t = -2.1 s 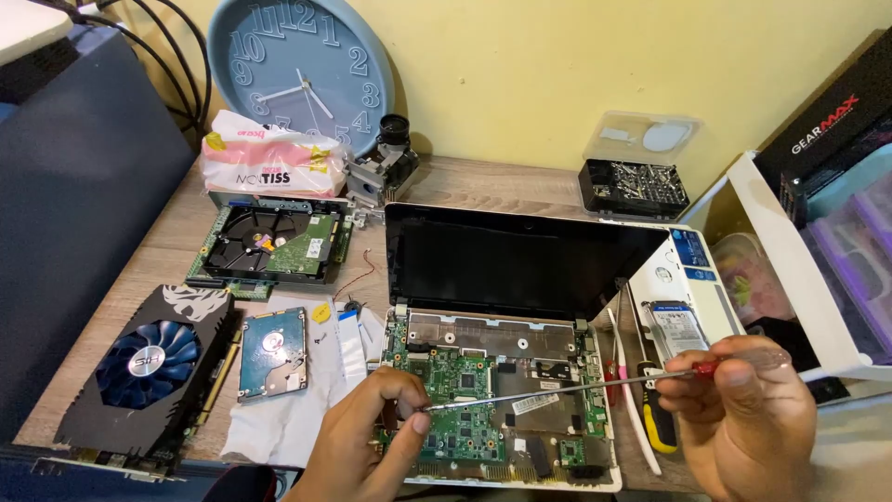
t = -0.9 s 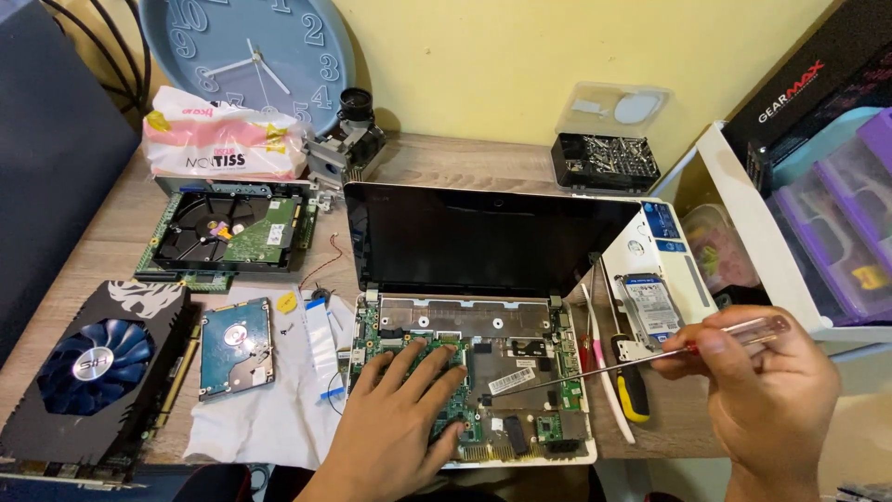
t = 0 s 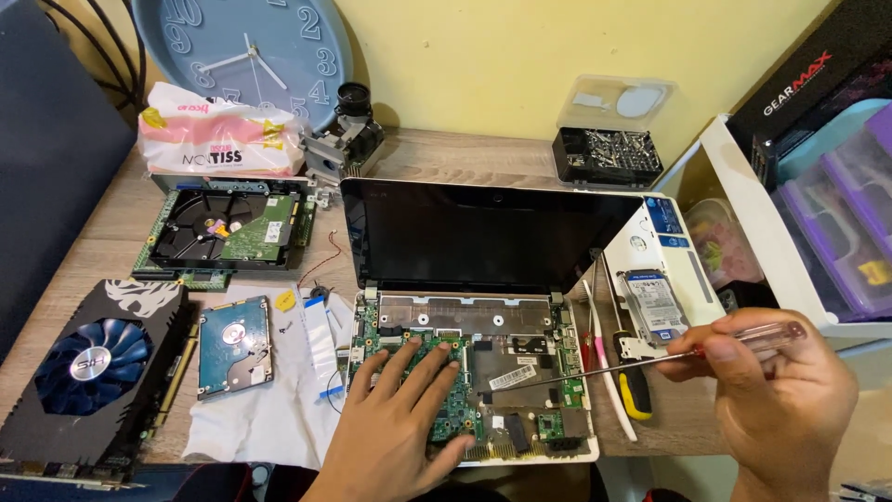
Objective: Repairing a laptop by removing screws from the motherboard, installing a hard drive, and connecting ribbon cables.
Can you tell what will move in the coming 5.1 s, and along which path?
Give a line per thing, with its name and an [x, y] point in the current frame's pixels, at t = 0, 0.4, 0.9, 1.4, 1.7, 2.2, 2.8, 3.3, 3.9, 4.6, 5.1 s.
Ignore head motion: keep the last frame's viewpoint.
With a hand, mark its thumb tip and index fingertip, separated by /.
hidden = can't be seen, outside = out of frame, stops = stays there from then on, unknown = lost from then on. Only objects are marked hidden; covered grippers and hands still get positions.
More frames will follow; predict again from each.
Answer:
long screwdriver with clear red handle: [669, 358] [680, 359] [686, 358] [689, 356] [681, 359] [657, 364] [658, 372] [692, 365] [667, 360] [692, 358] [708, 372]
left hand: [474, 434]/[456, 368] [473, 438]/[476, 400] [472, 436]/[469, 402] [477, 438]/[468, 373] [474, 438]/[465, 373] [466, 432]/[465, 374] [471, 434]/[460, 369] [349, 352]/[357, 332] [438, 396]/[440, 387] [289, 324]/[285, 323] [384, 373]/[401, 356]
right hand: [718, 337]/[718, 331] [740, 331]/[738, 330] [747, 338]/[750, 326] [757, 334]/[757, 325] [747, 337]/[749, 326] [690, 350]/[698, 340] [700, 358]/[711, 345] [767, 348]/[768, 328] [737, 345]/[742, 330] [780, 342]/[779, 324] [789, 362]/[786, 342]

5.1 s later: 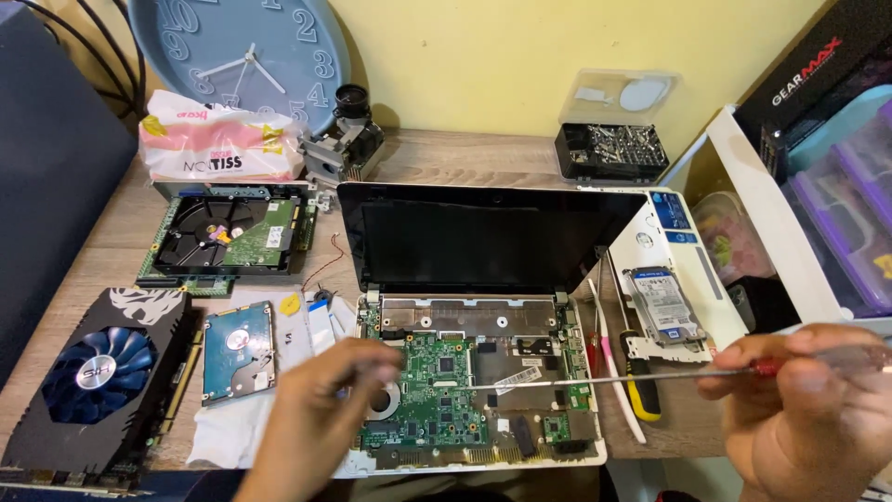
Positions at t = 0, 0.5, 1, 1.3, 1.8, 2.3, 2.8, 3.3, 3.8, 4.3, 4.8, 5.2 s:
long screwdriver with clear red handle: [718, 372] [696, 384] [664, 399] [654, 353] [636, 324] [697, 341] [668, 361] [651, 368] [651, 372] [650, 375] [634, 381] [646, 381]
left hand: [387, 377]/[404, 359] [427, 397]/[440, 378] [421, 387]/[432, 372] [409, 380]/[419, 360] [401, 377]/[402, 330] [464, 426]/[464, 363] stops
right hand: [802, 361]/[799, 340] [800, 378]/[798, 349] [756, 416]/[768, 401] [737, 354]/[738, 328] [712, 310]/[711, 295] [779, 317]/[777, 301] [725, 347]/[727, 332] [694, 353]/[704, 341] [694, 358]/[703, 348] [694, 366]/[703, 350] [665, 382]/[681, 369] [686, 382]/[702, 364]

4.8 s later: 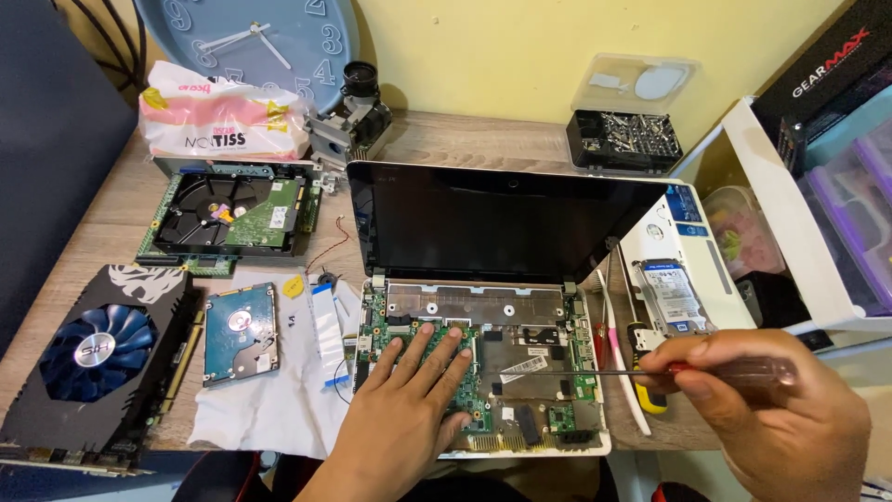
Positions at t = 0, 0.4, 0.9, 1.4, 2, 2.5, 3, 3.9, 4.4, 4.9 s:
long screwdriver with clear red handle: [648, 372] [661, 373] [682, 371] [689, 367] [694, 361] [687, 367] [707, 363] [662, 384] stops
left hand: [470, 414]/[469, 353] [469, 414]/[468, 352] [470, 391]/[466, 362] [465, 387]/[466, 379] [462, 394]/[472, 380] [457, 389]/[461, 377] [442, 393]/[454, 348] [476, 414]/[473, 374] stops
right hand: [681, 374]/[698, 362] [702, 376]/[720, 357] [754, 370]/[761, 350] [765, 363]/[765, 345] [774, 348]/[771, 329] [756, 369]/[767, 349] [786, 358]/[789, 339] [685, 381]/[704, 371] [684, 386]/[699, 371] [685, 385]/[697, 377]

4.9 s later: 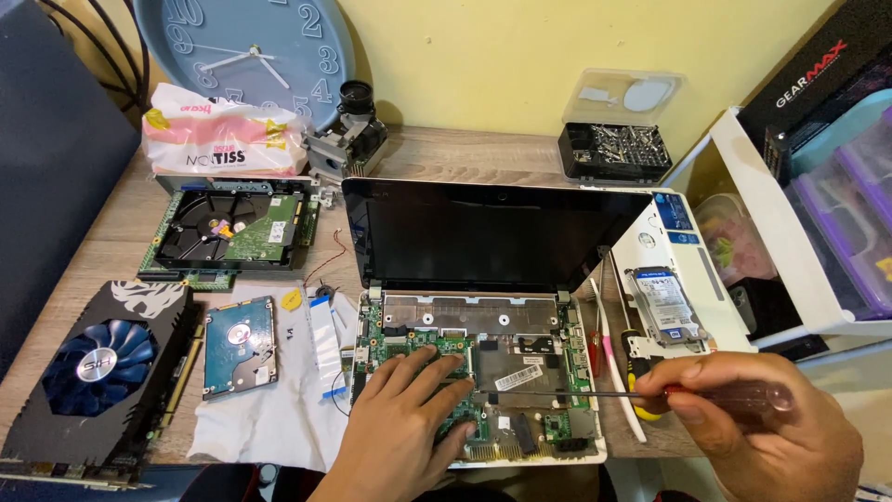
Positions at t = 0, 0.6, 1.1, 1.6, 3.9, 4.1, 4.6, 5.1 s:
long screwdriver with clear red handle: [648, 396] [643, 399] [598, 411] [639, 407] [712, 455] [712, 454] [694, 461] [718, 451]
left hand: [472, 424]/[470, 384] [472, 424]/[470, 384] [475, 424]/[472, 382] [475, 425]/[471, 383] [452, 373]/[459, 361] [454, 376]/[463, 365] [466, 386]/[474, 376] [456, 376]/[469, 369]
right hand: [673, 392]/[686, 383] [663, 397]/[677, 385] [588, 428]/[575, 405] [651, 428]/[651, 409] outside/[815, 463] outside/[813, 455] outside/[768, 486] outside/[801, 467]

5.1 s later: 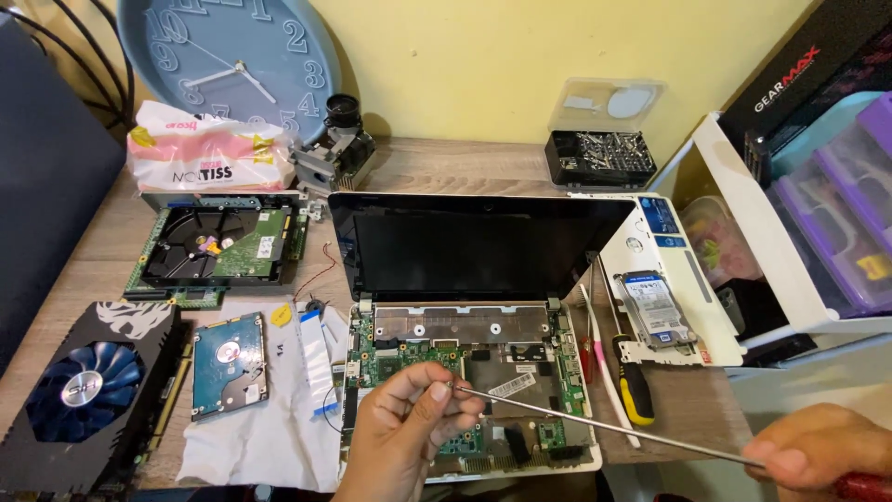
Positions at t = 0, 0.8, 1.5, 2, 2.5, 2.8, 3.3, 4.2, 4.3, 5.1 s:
long screwdriver with clear red handle: [704, 450] [705, 425] [704, 367] [712, 367] [673, 404] [653, 404] [628, 405] [610, 424] [585, 411] [554, 375]
left hand: [443, 386]/[456, 378] [441, 387]/[452, 383] [446, 398]/[451, 387] [436, 396]/[444, 368] [459, 432]/[459, 391] [461, 428]/[460, 391] [459, 425]/[458, 390] [457, 425]/[457, 392] [458, 426]/[457, 392] [510, 399]/[510, 389]
right hand: outside/[784, 463] [845, 454]/[809, 427] [818, 355]/[813, 330] [835, 360]/[825, 335] [730, 401]/[734, 381] [687, 398]/[693, 391] [649, 403]/[658, 395] [587, 435]/[574, 433] [559, 429]/[548, 415] [517, 409]/[525, 347]

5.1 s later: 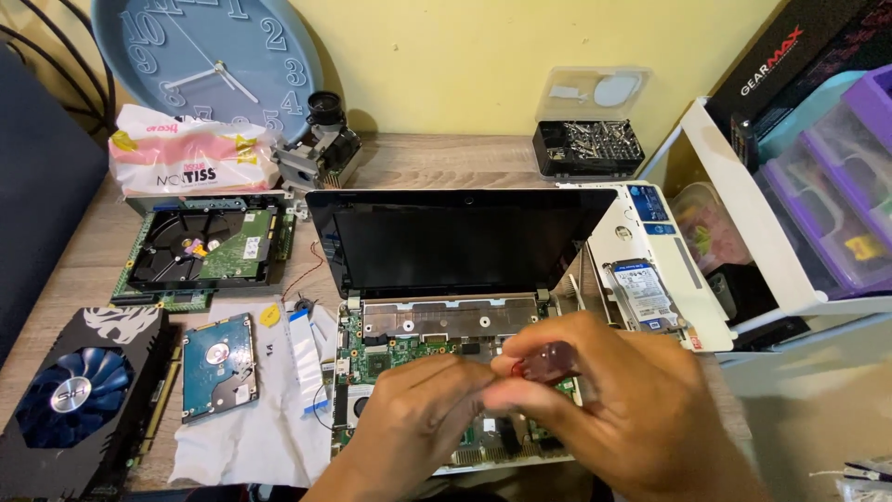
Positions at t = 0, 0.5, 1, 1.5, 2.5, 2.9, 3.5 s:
long screwdriver with clear red handle: [537, 367] [543, 386] [555, 398] [569, 423] [638, 406] [713, 391] [756, 376]
left hand: [499, 392]/[499, 382] [464, 405]/[470, 374] [463, 399]/[462, 389] [466, 399]/[457, 393] [474, 402]/[474, 381] [334, 371]/[344, 354] [281, 377]/[286, 376]
right hand: [500, 402]/[508, 339] [538, 412]/[552, 358] [578, 417]/[548, 363] [601, 481]/[618, 431] [737, 449]/[763, 389] [804, 413]/[782, 365] [846, 395]/[831, 350]

